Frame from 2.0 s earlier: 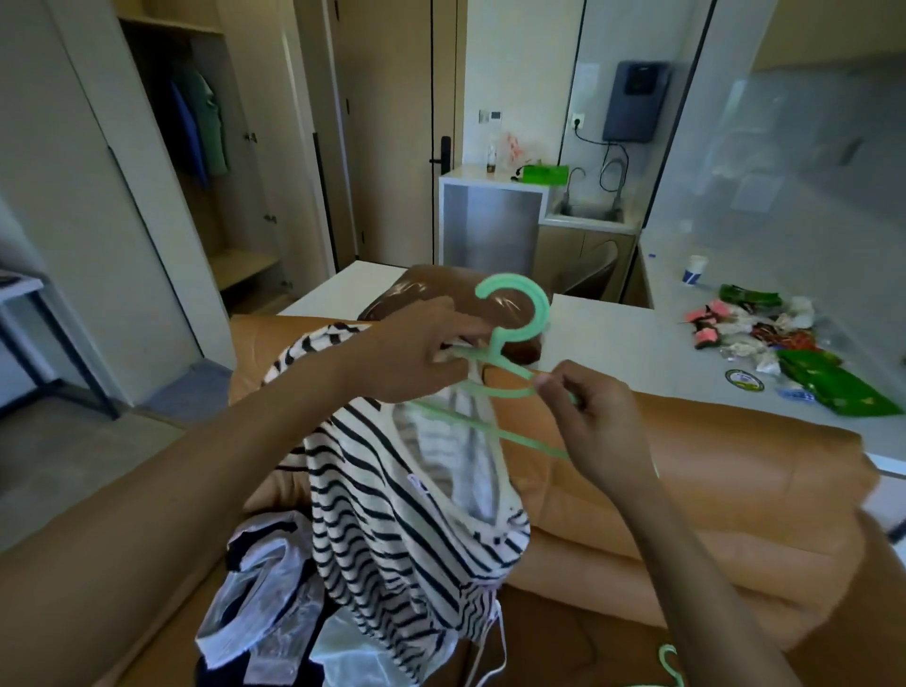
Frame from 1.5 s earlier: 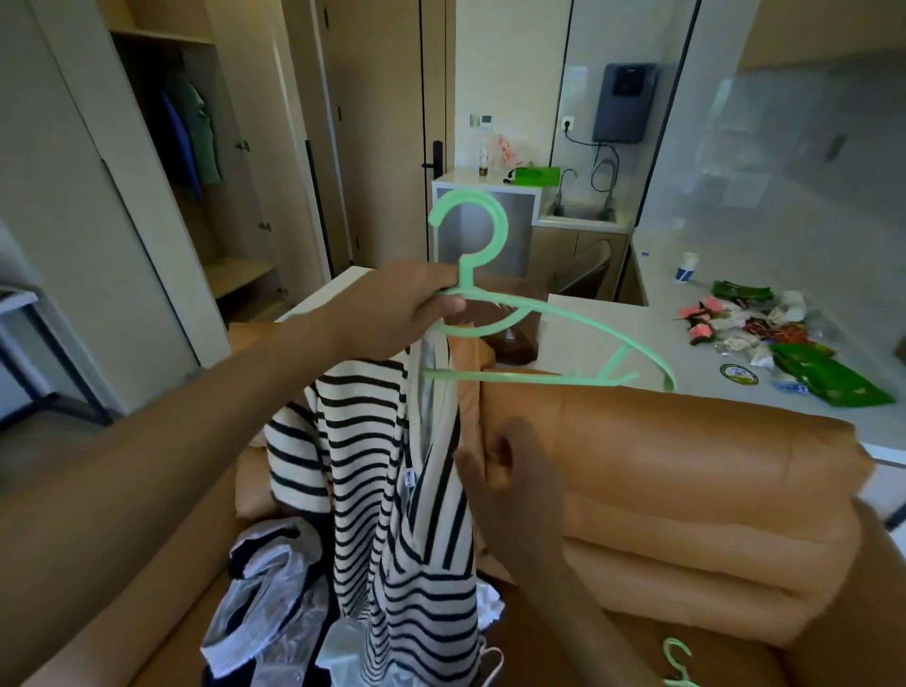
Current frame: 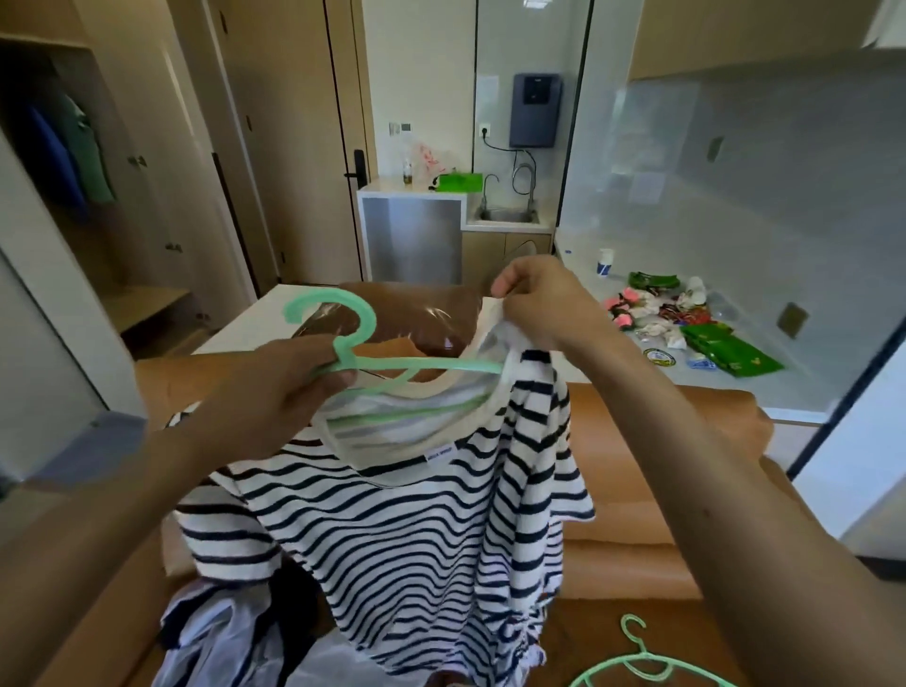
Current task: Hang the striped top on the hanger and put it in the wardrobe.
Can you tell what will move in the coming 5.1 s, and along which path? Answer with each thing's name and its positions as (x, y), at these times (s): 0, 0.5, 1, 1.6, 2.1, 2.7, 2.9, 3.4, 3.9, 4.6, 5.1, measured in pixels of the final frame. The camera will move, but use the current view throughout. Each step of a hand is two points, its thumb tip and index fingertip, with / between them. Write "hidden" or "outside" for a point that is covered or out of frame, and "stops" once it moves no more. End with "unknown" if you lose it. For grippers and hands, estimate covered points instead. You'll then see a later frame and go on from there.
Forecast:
black and white striped top: (411, 531) (384, 533) (378, 516) (244, 526) (277, 534) (371, 550) (389, 540) (384, 533) (381, 558) (434, 555) (429, 522)
green plastic hanger: (368, 385) (380, 375) (335, 322) (347, 309) (332, 344) (296, 397) (324, 401) (339, 373) (360, 388) (429, 346) (426, 305)
left hand: (349, 369)/(349, 370) (366, 352)/(355, 360) (311, 294)/(309, 311) (321, 276)/(314, 305) (310, 316)/(308, 340) (264, 377)/(278, 375) (298, 383)/(305, 381) (318, 350)/(331, 350) (361, 360)/(369, 366) (313, 329)/(315, 357) (293, 289)/(296, 315)
right hand: (517, 304)/(493, 299) (510, 301)/(498, 308) (512, 258)/(477, 232) (424, 450)/(425, 447) (363, 473)/(358, 463) (500, 361)/(494, 372) (492, 349)/(486, 357) (446, 378)/(437, 305) (430, 378)/(440, 378) (490, 343)/(501, 340) (577, 324)/(580, 332)

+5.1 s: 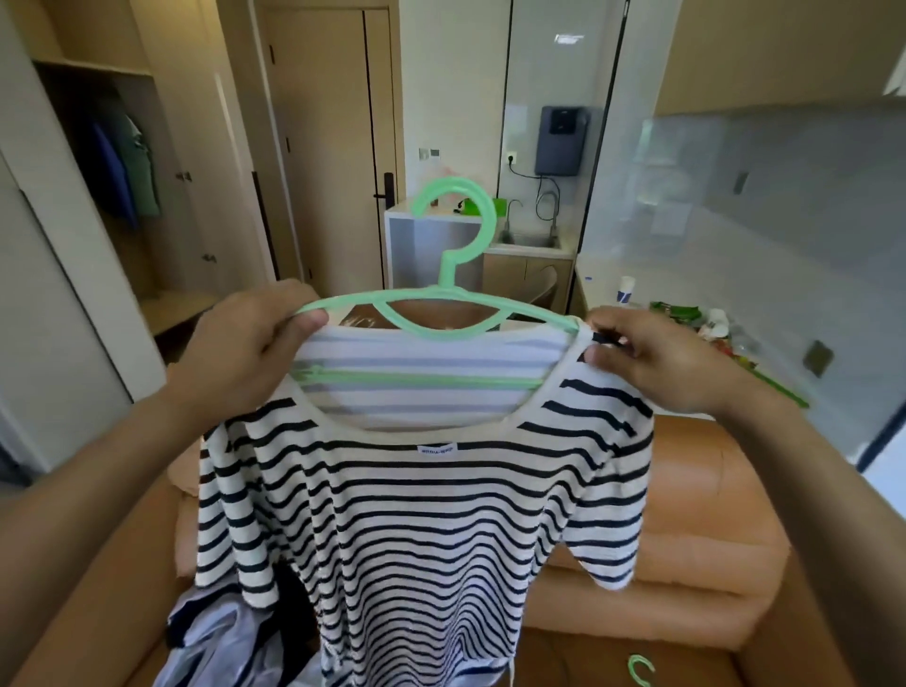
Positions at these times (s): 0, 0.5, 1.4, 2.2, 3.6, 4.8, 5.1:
black and white striped top: (432, 531) (437, 519) (45, 656) hidden outside outside (43, 217)
green plastic hanger: (442, 326) (409, 314) outside hidden outside outside (51, 166)
left hand: (321, 305)/(322, 329) (277, 298)/(271, 330) outside unknown
right hand: (585, 350)/(587, 359) (565, 319)/(566, 338) outside unknown

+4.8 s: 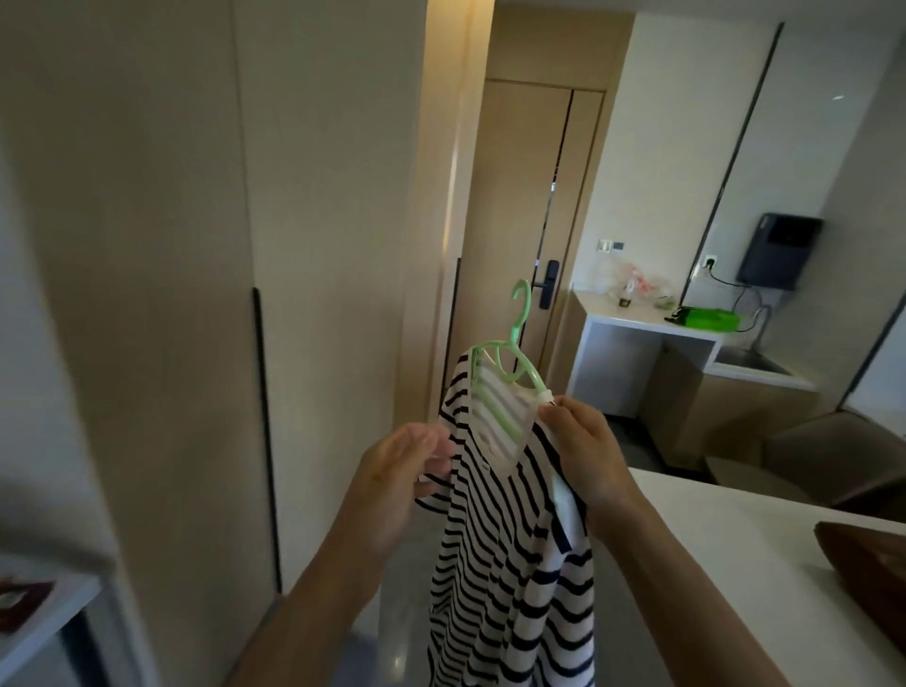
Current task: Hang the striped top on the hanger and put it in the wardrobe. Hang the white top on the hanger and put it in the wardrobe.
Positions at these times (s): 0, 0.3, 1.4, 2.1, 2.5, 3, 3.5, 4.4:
black and white striped top: (510, 545) (507, 414) (422, 270) (324, 215) (301, 219) (304, 226) (307, 227) hidden
green plastic hanger: (504, 371) (506, 306) (397, 221) (306, 149) (281, 151) (281, 160) (284, 162) hidden
left hand: (424, 431)/(454, 439) (460, 351)/(482, 355) (394, 246)/(400, 247) (328, 185)/(330, 187) (314, 188)/(316, 190) (315, 194)/(316, 196) (320, 200)/(321, 202) (410, 250)/(399, 257)
right hand: (538, 400)/(536, 435) (531, 322)/(527, 345) (412, 223)/(408, 235) (312, 145)/(311, 150) (287, 151)/(280, 153) (288, 162)/(281, 165) (290, 161)/(284, 169) (370, 236)/(364, 235)

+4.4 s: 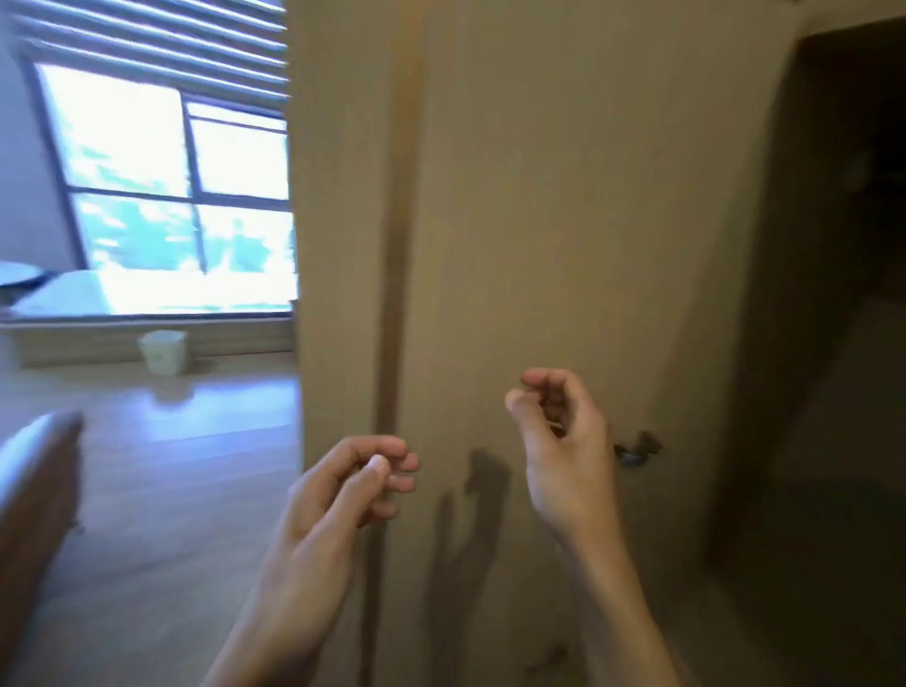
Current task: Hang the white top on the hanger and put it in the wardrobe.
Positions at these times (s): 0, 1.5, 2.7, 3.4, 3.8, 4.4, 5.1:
left hand: (388, 466)/(408, 458) (29, 319)/(46, 319) (38, 242)/(47, 243) outside outside outside outside
right hand: (508, 395)/(516, 387) (83, 317)/(85, 316) (61, 244)/(60, 245) outside outside outside outside

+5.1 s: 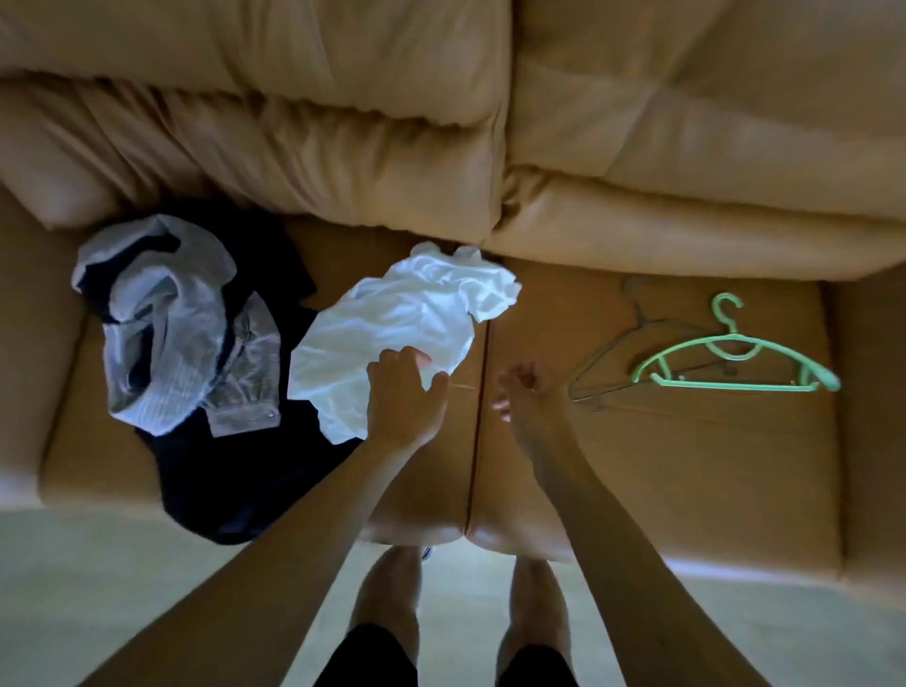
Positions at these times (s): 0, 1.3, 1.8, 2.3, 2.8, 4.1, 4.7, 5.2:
white top: (389, 333) (428, 341) (441, 348) (504, 265) hidden hidden hidden hidden
left hand: (439, 372)/(426, 364) (407, 318)/(401, 305) (359, 301)/(370, 332) outside unknown
right hand: (500, 377)/(499, 374) (512, 317)/(511, 314) (598, 322)/(591, 337) (611, 116)/(616, 138) unknown

